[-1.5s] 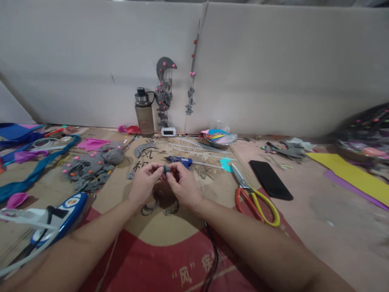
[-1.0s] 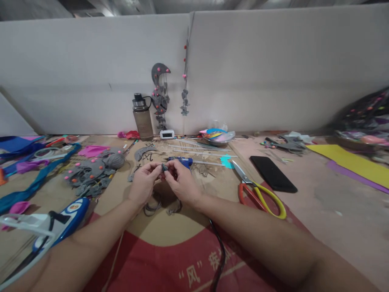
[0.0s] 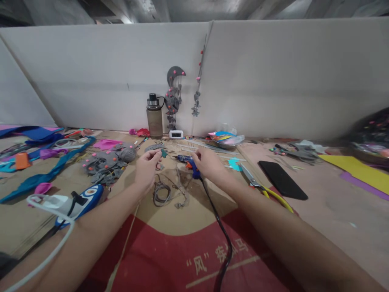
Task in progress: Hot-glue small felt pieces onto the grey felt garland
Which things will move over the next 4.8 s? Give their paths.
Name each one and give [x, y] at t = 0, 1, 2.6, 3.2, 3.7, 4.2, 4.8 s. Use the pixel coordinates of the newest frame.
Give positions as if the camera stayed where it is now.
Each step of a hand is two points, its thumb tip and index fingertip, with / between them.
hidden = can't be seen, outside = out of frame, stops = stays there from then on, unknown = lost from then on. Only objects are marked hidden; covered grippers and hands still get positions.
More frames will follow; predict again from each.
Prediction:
blue hot glue gun: [189, 161] [183, 148] [181, 153] [181, 153] [183, 151] [190, 155] [197, 161]
right hand: [191, 155]/[194, 159] [182, 160]/[180, 156] [181, 164]/[179, 156] [181, 165]/[178, 157] [181, 163]/[180, 158] [190, 163]/[194, 167] [167, 157]/[174, 151]

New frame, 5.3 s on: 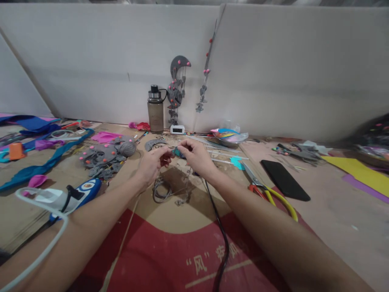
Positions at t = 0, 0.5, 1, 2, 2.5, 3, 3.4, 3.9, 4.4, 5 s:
grey yarn garland with teal and grey felt pieces: [177, 152] [177, 158] [176, 159] [169, 149] [173, 150] [175, 152] [176, 153] [176, 153] [176, 157] [172, 152]
left hand: [170, 146]/[173, 153] [174, 154]/[173, 158] [174, 155]/[173, 158] [171, 150]/[166, 151] [177, 152]/[168, 153] [180, 156]/[176, 152] [180, 155]/[180, 153] [180, 156]/[181, 153] [179, 157]/[179, 155] [174, 154]/[172, 154]
right hand: [178, 147]/[178, 151] [176, 153]/[173, 156] [175, 154]/[175, 155] [177, 151]/[179, 158] [179, 148]/[180, 158] [180, 146]/[184, 157] [180, 146]/[185, 158] [178, 148]/[185, 159] [177, 151]/[182, 161] [176, 150]/[177, 154]

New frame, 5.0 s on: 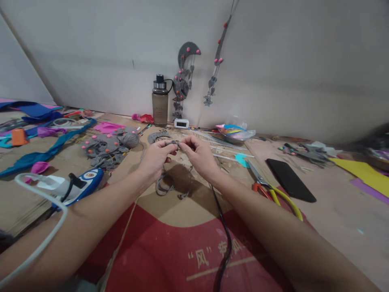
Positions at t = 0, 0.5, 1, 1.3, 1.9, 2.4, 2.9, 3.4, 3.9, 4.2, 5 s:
grey yarn garland with teal and grey felt pieces: [177, 144] [180, 145] [178, 147] [175, 148] [175, 149] [177, 150] [179, 149] [179, 150] [170, 144] [160, 138] [152, 133]
left hand: [179, 147]/[177, 147] [184, 147]/[183, 147] [179, 148]/[179, 150] [176, 145]/[175, 147] [177, 144]/[175, 146] [180, 145]/[176, 146] [181, 144]/[178, 146] [182, 145]/[179, 147] [170, 139]/[166, 141] [159, 135]/[155, 137] [149, 131]/[147, 132]
right hand: [181, 143]/[181, 147] [184, 143]/[184, 146] [181, 148]/[181, 149] [181, 147]/[180, 144] [180, 146]/[181, 151] [181, 145]/[181, 152] [182, 145]/[183, 147] [180, 147]/[182, 149] [177, 147]/[176, 150] [176, 149]/[172, 154] [174, 172]/[178, 180]

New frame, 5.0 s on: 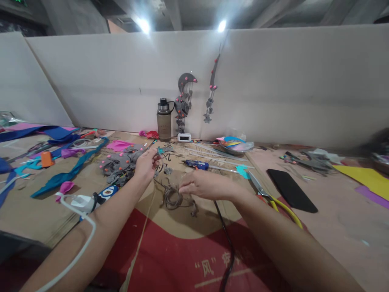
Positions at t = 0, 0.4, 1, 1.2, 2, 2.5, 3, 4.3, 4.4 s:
blue hot glue gun: [197, 165] [198, 166] [199, 159] [197, 147] [186, 155] [185, 157] [184, 157] [191, 152] [199, 149]
left hand: [157, 150]/[156, 151] [160, 150]/[158, 152] [162, 151]/[159, 153] [162, 152]/[159, 155] [165, 152]/[163, 156] [166, 152]/[164, 156] [166, 153]/[163, 156] [162, 152]/[159, 155] [161, 153]/[158, 156]
right hand: [181, 189]/[185, 195] [200, 167]/[208, 173] [199, 166]/[201, 168] [195, 161]/[195, 153] [186, 167]/[184, 166] [184, 170]/[182, 163] [184, 170]/[181, 161] [190, 165]/[188, 162] [198, 160]/[196, 159]

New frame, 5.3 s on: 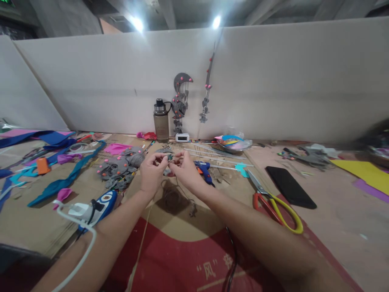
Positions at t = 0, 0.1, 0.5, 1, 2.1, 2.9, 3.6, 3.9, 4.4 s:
grey yarn garland with teal and grey felt pieces: [170, 158] [169, 158] [170, 159] [172, 159] [175, 163] [176, 165] [176, 169] stops
left hand: [167, 158]/[167, 157] [167, 157]/[167, 157] [169, 156]/[168, 158] [172, 158]/[171, 159] [176, 160]/[174, 161] [176, 162]/[175, 163] [176, 166]/[176, 166] stops
right hand: [169, 162]/[175, 156] [170, 160]/[173, 158] [173, 159]/[175, 164] [175, 158]/[178, 163] [178, 162]/[178, 163] [178, 163]/[178, 165] [178, 167]/[177, 168] stops

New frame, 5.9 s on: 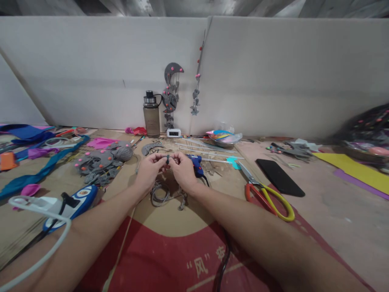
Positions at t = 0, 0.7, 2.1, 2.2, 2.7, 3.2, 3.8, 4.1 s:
blue hot glue gun: [196, 163] [196, 163] [187, 160] [188, 159] [178, 144] [172, 149] stops
grey yarn garland with teal and grey felt pieces: [168, 161] [166, 161] [157, 153] stops
left hand: [170, 158]/[168, 157] [169, 158]/[166, 158] [157, 151]/[155, 151] [157, 151]/[155, 152] stops
right hand: [169, 158]/[170, 160] [169, 159]/[169, 160] [190, 166]/[195, 167] [190, 165]/[194, 166] [178, 160]/[174, 151] [176, 164]/[172, 159] stops

